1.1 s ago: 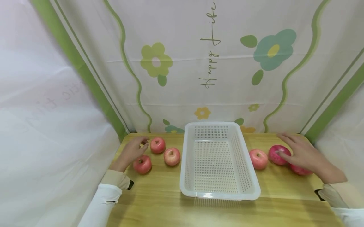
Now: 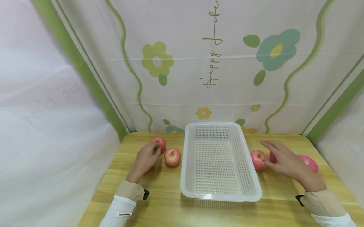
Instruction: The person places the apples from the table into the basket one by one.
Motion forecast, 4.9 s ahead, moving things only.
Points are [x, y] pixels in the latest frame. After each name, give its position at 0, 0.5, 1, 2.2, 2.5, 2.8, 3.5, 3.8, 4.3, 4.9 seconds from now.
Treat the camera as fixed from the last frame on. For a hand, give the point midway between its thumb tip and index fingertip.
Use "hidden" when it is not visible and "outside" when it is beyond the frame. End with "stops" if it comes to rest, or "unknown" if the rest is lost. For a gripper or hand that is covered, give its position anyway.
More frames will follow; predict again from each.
pink-red apple: [259, 160] [259, 160] [259, 160] [259, 159] [258, 158] [258, 158] [258, 157] [259, 156] [259, 154] [259, 150]
left hand: [160, 149] [167, 149] [177, 151] [187, 152] [188, 154] stops
right hand: [262, 153] [257, 155] [255, 158] [251, 158] [250, 158] [251, 159] [251, 158] [252, 156] [253, 155] [255, 152]

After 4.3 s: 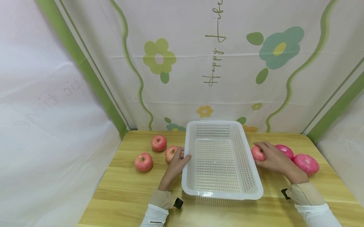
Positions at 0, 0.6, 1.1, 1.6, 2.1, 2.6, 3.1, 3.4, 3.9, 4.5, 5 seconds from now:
pink-red apple: [260, 153] [260, 149] [260, 146] [261, 143] [260, 141] [256, 138] [253, 136] [250, 134] [246, 133] [239, 132] [235, 132]
right hand: [254, 154] [256, 150] [257, 147] [257, 144] [257, 141] [253, 138] [249, 135] [247, 134] [243, 132] [236, 132] [232, 132]

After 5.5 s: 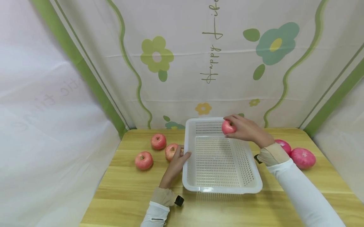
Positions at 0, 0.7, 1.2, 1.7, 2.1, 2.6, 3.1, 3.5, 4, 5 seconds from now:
pink-red apple: [229, 127] [225, 127] [223, 127] [220, 127] [220, 129] [221, 131] [222, 132] [222, 133] stops
right hand: [227, 128] [223, 127] [221, 127] [218, 128] [217, 131] [218, 132] [220, 133] [220, 134] stops

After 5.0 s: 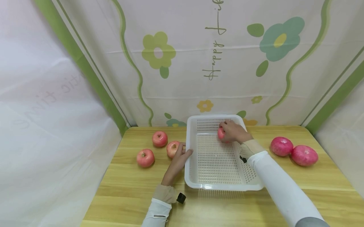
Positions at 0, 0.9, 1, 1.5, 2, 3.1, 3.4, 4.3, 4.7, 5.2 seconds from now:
right hand: [222, 134] [222, 132] [222, 131] [221, 129] [223, 128] [244, 129] [250, 131] [276, 141] [280, 145] [279, 145]

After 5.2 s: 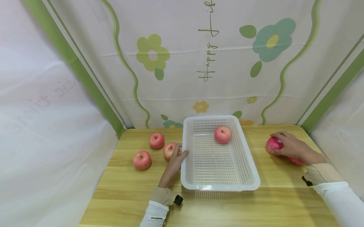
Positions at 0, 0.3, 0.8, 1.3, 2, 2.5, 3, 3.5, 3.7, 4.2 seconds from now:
magenta dragon fruit: [276, 146] [276, 146] [276, 146] [276, 146] [277, 144] [276, 142] [273, 141] [270, 138] [269, 138] [266, 137]
right hand: [274, 145] [274, 145] [273, 145] [273, 145] [274, 144] [273, 143] [270, 140] [267, 139] [266, 138] [263, 138]

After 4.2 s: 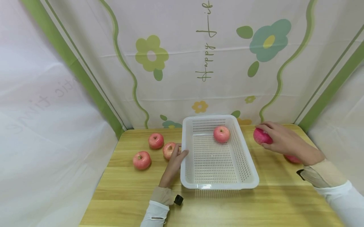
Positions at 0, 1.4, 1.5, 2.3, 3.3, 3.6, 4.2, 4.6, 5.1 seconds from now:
magenta dragon fruit: [264, 136] [250, 132] [248, 131] [239, 132] [230, 136] [229, 137] [227, 139] [227, 141] [226, 144]
right hand: [261, 137] [247, 133] [245, 133] [237, 134] [227, 139] [227, 140] [225, 142] [224, 144] [224, 148]

